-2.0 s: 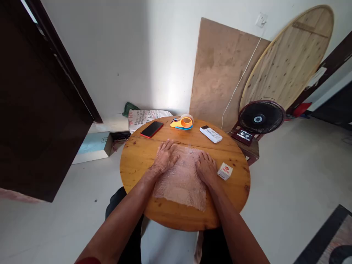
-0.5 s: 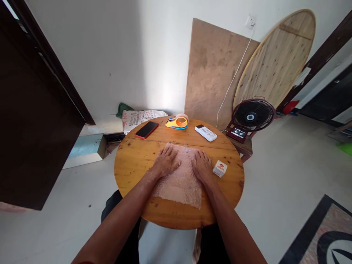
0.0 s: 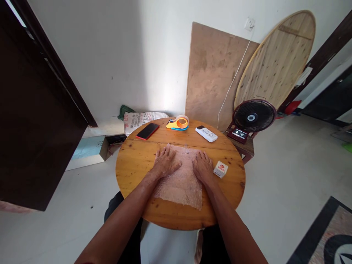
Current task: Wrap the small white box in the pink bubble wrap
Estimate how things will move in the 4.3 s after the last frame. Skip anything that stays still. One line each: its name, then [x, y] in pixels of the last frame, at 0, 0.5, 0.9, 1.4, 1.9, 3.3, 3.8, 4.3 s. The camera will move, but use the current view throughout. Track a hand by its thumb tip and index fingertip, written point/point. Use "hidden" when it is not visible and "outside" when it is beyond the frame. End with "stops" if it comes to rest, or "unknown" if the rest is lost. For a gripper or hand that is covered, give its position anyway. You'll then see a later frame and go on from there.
pink bubble wrap sheet: [180, 175] [180, 175] [180, 175] [180, 174] [180, 171] [174, 174] [177, 171] [175, 168]
small white box with red logo: [221, 169] [221, 169] [221, 169] [221, 169] [221, 169] [204, 193] [191, 178] [188, 174]
left hand: [181, 164]/[175, 151] [181, 164]/[175, 152] [181, 164]/[175, 151] [181, 168]/[175, 154] [189, 183]/[188, 165] [193, 188]/[191, 177] [192, 190]/[187, 163] [178, 196]/[172, 165]
right hand: [195, 159]/[197, 152] [196, 159]/[196, 153] [195, 160]/[192, 156] [194, 160]/[193, 156] [194, 160]/[193, 156] [208, 203]/[199, 184] [194, 182]/[188, 174] [189, 175]/[189, 170]

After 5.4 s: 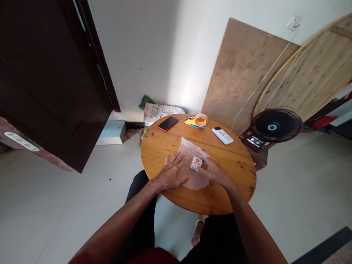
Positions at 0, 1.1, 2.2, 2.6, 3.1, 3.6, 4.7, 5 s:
pink bubble wrap sheet: [191, 166] [199, 158] [199, 161] [198, 160] [197, 160] [195, 159] [198, 158] [200, 157]
left hand: [187, 179]/[189, 159] [193, 156]/[192, 156] [197, 162]/[194, 162] [197, 162]/[194, 162] [195, 162]/[195, 159] [188, 163]/[186, 161] [194, 160]/[192, 161] [196, 160]/[196, 163]
right hand: [198, 169]/[197, 157] [205, 164]/[203, 165] [205, 165]/[208, 170] [206, 167]/[206, 167] [202, 169]/[199, 166] [200, 172]/[198, 168] [200, 170]/[194, 166] [200, 171]/[197, 164]

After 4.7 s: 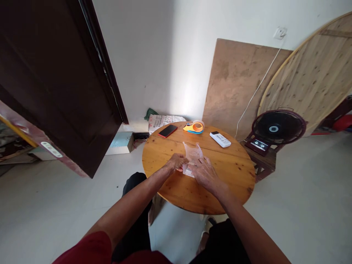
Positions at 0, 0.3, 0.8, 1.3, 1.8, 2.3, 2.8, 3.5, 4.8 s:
left hand: [188, 162]/[187, 163] [190, 162]/[189, 164] [192, 164]/[193, 168] [191, 171]/[194, 173] [193, 172]/[193, 175] [191, 173]/[191, 175] [192, 171]/[190, 174] [193, 172]/[191, 173] [188, 167]/[193, 169]
right hand: [193, 170]/[188, 167] [194, 172]/[191, 165] [195, 172]/[194, 157] [196, 173]/[195, 158] [202, 174]/[202, 159] [204, 170]/[204, 162] [204, 170]/[206, 174] [202, 166]/[207, 158] [196, 170]/[198, 153]

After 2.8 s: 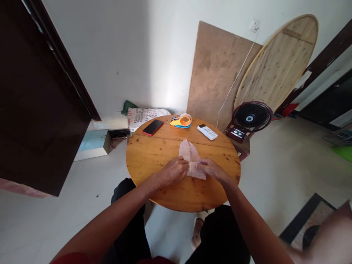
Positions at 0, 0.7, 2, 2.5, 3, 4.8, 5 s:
pink bubble wrap sheet: [191, 161] [191, 159] [186, 156] stops
left hand: [187, 170]/[185, 174] [187, 171]/[185, 172] [183, 167]/[187, 168] [186, 165]/[185, 165] [186, 166]/[188, 157] [186, 166]/[187, 167] [186, 166]/[186, 169]
right hand: [198, 167]/[200, 170] [195, 163]/[199, 154] [191, 168]/[191, 150] [190, 169]/[188, 151] unknown

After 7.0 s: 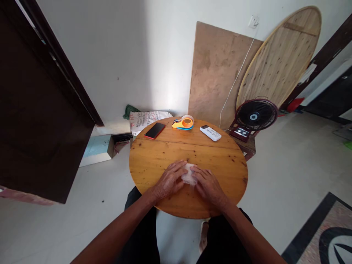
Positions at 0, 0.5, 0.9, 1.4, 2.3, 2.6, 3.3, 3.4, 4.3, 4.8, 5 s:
left hand: [183, 179]/[190, 172] [188, 175]/[190, 172] [194, 176]/[194, 168] [191, 168]/[190, 168] [190, 179]/[191, 171] [190, 177]/[191, 173] [189, 172]/[189, 161] [190, 172]/[189, 161] [189, 169]/[190, 165] [188, 168]/[189, 160] [189, 169]/[189, 161]
right hand: [198, 181]/[190, 176] [196, 175]/[193, 174] [196, 168]/[194, 171] [191, 183]/[190, 176] [190, 183]/[189, 174] [191, 179]/[189, 172] [192, 172]/[188, 169] [192, 171]/[188, 168] [190, 169]/[188, 173] [193, 181]/[186, 173] [194, 186]/[187, 180]

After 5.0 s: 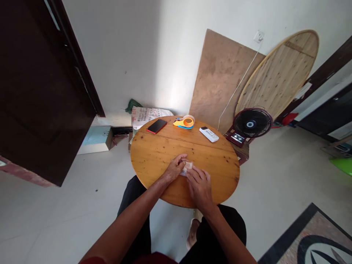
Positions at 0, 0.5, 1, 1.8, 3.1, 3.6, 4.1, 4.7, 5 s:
left hand: [187, 162]/[188, 156] [187, 162]/[188, 156] [186, 162]/[186, 155] [184, 172]/[190, 168] stops
right hand: [190, 178]/[185, 172] [190, 173]/[187, 165] [198, 185]/[193, 179] [200, 186]/[196, 182] stops

